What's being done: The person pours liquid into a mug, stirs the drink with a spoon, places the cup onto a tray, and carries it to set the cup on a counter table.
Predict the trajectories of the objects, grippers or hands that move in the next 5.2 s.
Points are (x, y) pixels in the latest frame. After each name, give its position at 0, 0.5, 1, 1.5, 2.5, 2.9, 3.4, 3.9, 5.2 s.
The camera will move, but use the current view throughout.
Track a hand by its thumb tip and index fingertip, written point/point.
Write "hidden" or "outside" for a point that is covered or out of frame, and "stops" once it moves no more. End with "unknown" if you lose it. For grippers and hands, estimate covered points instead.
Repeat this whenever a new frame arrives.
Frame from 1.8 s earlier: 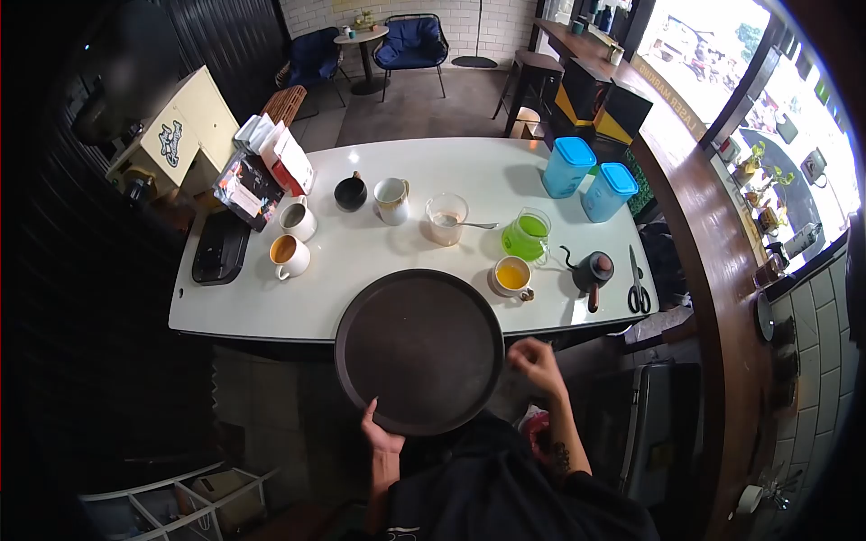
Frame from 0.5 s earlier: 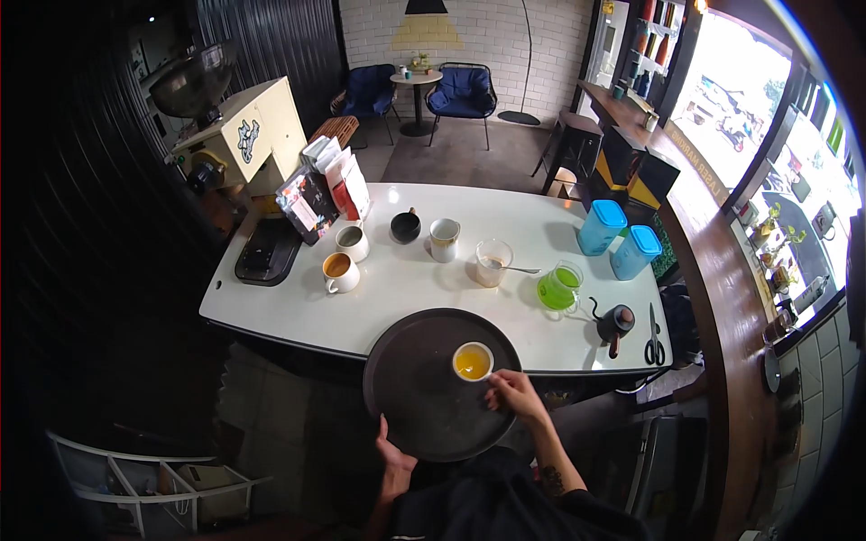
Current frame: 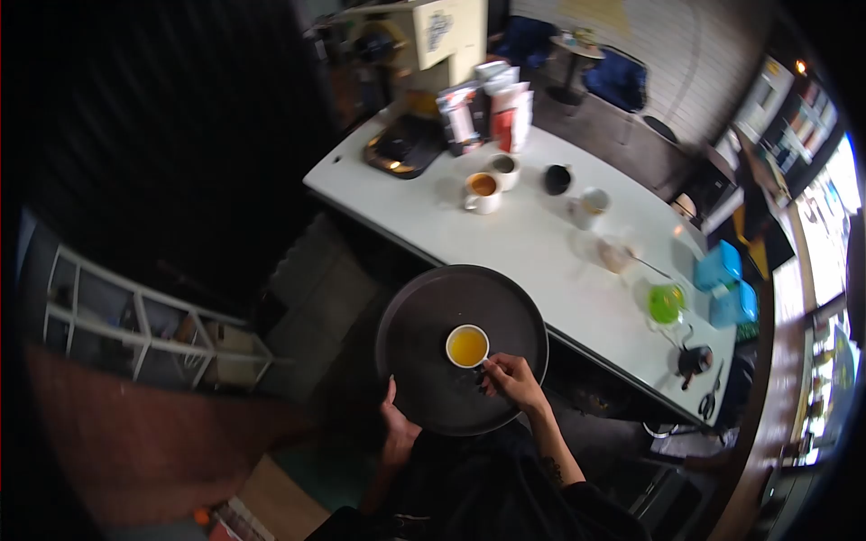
round dark serving tray: (461, 349) (354, 321) (265, 264) (235, 190) (339, 93) (379, 74) (451, 50) (518, 55) (699, 135)
white cup of yellow drink: (467, 346) (358, 324) (268, 265) (238, 191) (336, 95) (377, 76) (449, 51) (516, 56) (700, 135)
left hand: (391, 377)/(413, 363) (305, 368)/(317, 351) (236, 312)/(248, 304) (201, 217)/(210, 213) (320, 87)/(324, 92) (368, 63)/(369, 71) (438, 41)/(441, 48) (516, 45)/(516, 51) (682, 115)/(686, 121)
right hand: (486, 361)/(483, 372) (421, 268)/(425, 263) (296, 214)/(300, 217) (271, 165)/(275, 170) (358, 98)/(362, 99) (389, 81)/(389, 84) (460, 55)/(456, 57) (518, 61)/(515, 63) (703, 145)/(702, 148)

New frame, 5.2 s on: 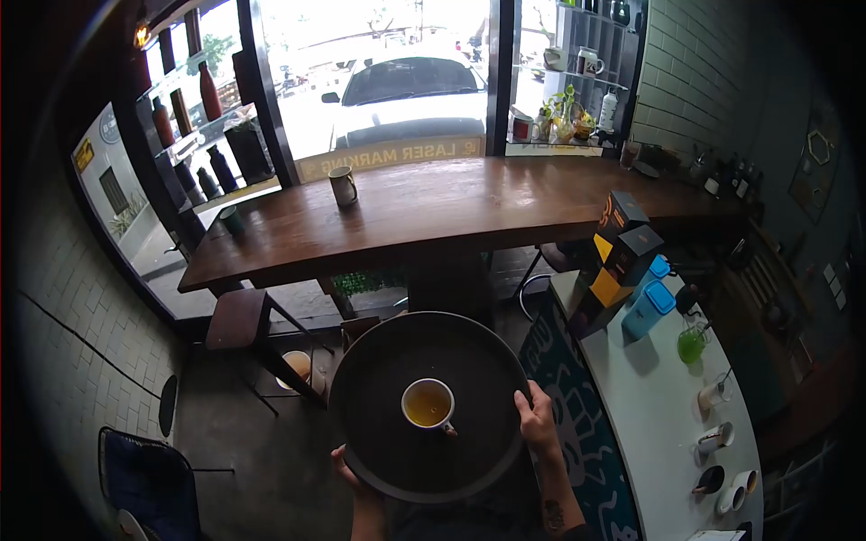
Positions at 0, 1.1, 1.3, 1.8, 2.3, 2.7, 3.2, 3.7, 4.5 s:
round dark serving tray: (429, 406) (426, 257) (436, 249) stops
white cup of yellow drink: (428, 404) (428, 247) (436, 240) (439, 231) (458, 185) (476, 176) (470, 181) stops
left hand: (333, 450)/(353, 438) (360, 292)/(374, 298) (379, 285)/(386, 285) (407, 297)/(388, 287) (387, 276)/(392, 267) (388, 286)/(392, 277) (386, 281)/(391, 274) (384, 286)/(391, 281) (369, 272)/(384, 268)
right hand: (520, 392)/(512, 392) (472, 215)/(480, 200) (442, 237)/(448, 196) (438, 245)/(439, 214) (451, 194)/(460, 174) (467, 184)/(478, 171) (460, 188)/(474, 170) (472, 192)/(484, 181) (494, 224)/(499, 221)

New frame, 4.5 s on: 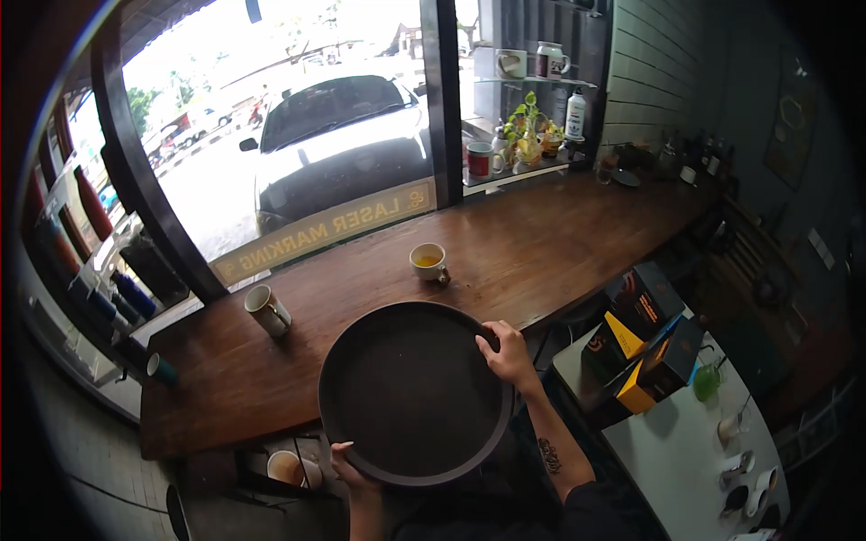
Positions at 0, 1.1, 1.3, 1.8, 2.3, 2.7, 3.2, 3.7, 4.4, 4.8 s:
round dark serving tray: (417, 394) outside hidden hidden hidden hidden hidden hidden (804, 453) (798, 412)
left hand: (339, 445)/(353, 427) outside unknown

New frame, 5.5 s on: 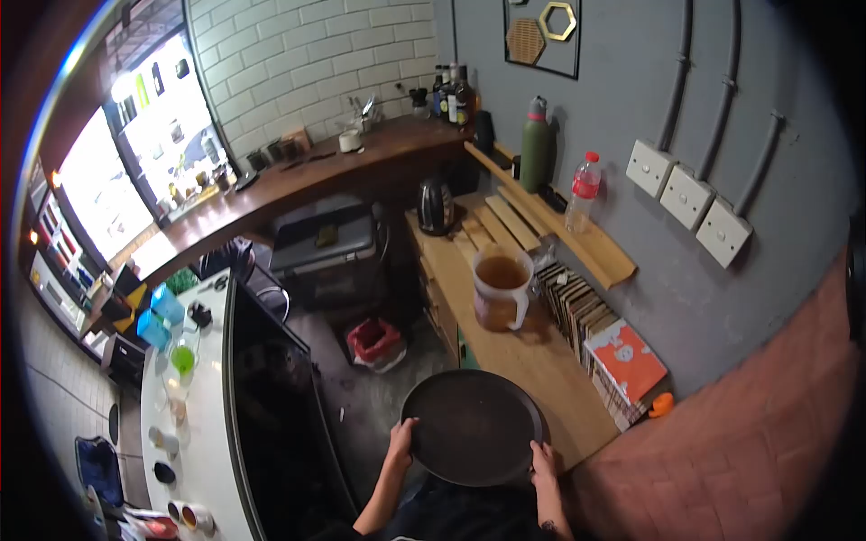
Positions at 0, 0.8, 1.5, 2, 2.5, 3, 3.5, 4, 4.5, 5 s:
round dark serving tray: (472, 427) (535, 401) (524, 386) (524, 386) hidden hidden hidden hidden hidden hidden
clear plastic cup with spoon: (176, 403) (176, 403) (176, 403) (176, 403) (176, 403) (176, 403) (174, 410) (170, 406) (159, 380) (158, 360)
left hand: (415, 421)/(419, 420) (488, 395)/(478, 392) (429, 389)/(433, 385) (293, 393)/(300, 387) (223, 392)/(228, 386) (189, 391)/(185, 397) (177, 396)/(163, 417) (168, 387)/(158, 404) (160, 367)/(149, 379) (162, 351)/(150, 362)
right hand: (532, 442)/(530, 442) (564, 446)/(568, 448) (487, 386)/(492, 377) (330, 387)/(331, 381) (252, 367)/(251, 367) (202, 317)/(192, 302) stops

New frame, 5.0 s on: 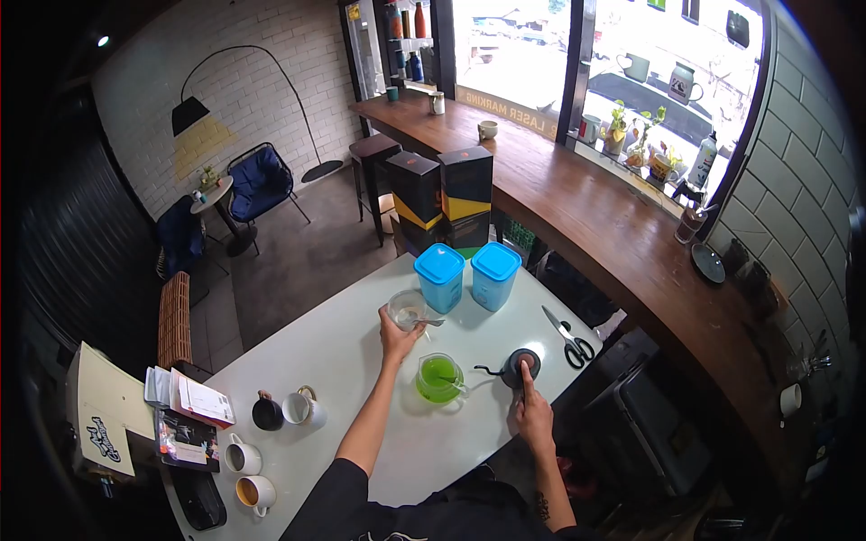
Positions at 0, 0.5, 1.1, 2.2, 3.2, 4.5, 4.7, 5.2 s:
white mug with gold handle: (302, 408) (302, 408) (298, 410) (310, 408) (376, 428) stops
black mug with brown handle: (268, 414) (268, 414) (268, 414) (268, 414) (268, 414) (312, 430) stops
left hand: (425, 323)/(393, 307) (414, 350)/(386, 330) (292, 411)/(268, 397) (321, 410)/(283, 397) (332, 435)/(317, 416) (310, 438)/(268, 422) (245, 459)/(222, 446) (233, 463)/(221, 446)
right hand: (522, 405)/(527, 362) (522, 403)/(528, 362) (524, 404)/(526, 363) (511, 392)/(514, 374) (463, 403)/(465, 398) (466, 403)/(461, 391) stops

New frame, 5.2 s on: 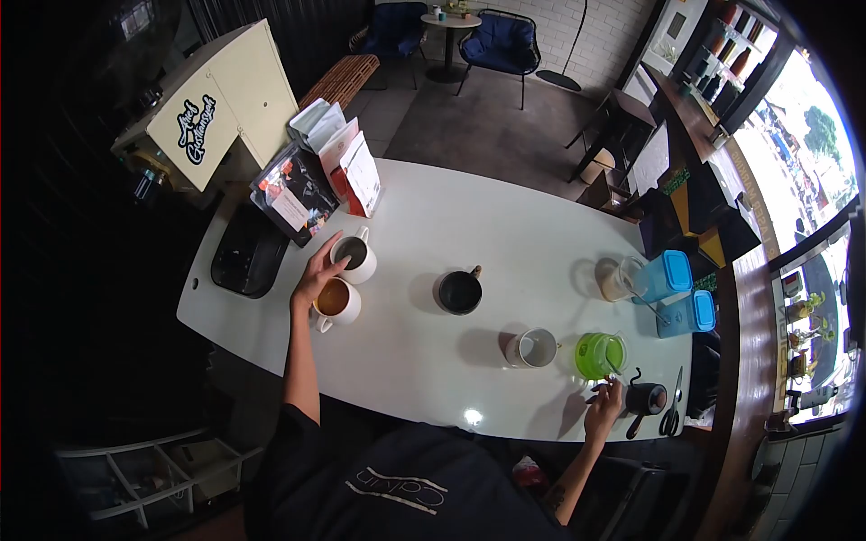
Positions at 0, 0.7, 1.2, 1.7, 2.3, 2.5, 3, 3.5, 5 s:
white mug with gold handle: (533, 349) (533, 349) (533, 349) (533, 349) (533, 349) (533, 349) (533, 349) (536, 348) (588, 418)
white mug with grey interior: (353, 258) (383, 277) (407, 292) (415, 294) (422, 294) stops
white mug with brown interior: (337, 300) (370, 323) (406, 341) (421, 344) (433, 345) stops
left hand: (345, 260)/(340, 231) (377, 279)/(376, 253) (401, 297)/(393, 267) (410, 301)/(399, 272) (418, 302)/(404, 276) (415, 298)/(398, 275) (514, 362)/(514, 316) (543, 373)/(550, 318) (599, 540)/(598, 540)
right hand: (602, 389)/(605, 377) (603, 388)/(606, 378) (602, 388)/(606, 378) (602, 388)/(606, 378) (602, 387)/(606, 377) (603, 388)/(606, 377) (601, 390)/(603, 379) (600, 401)/(605, 389) outside

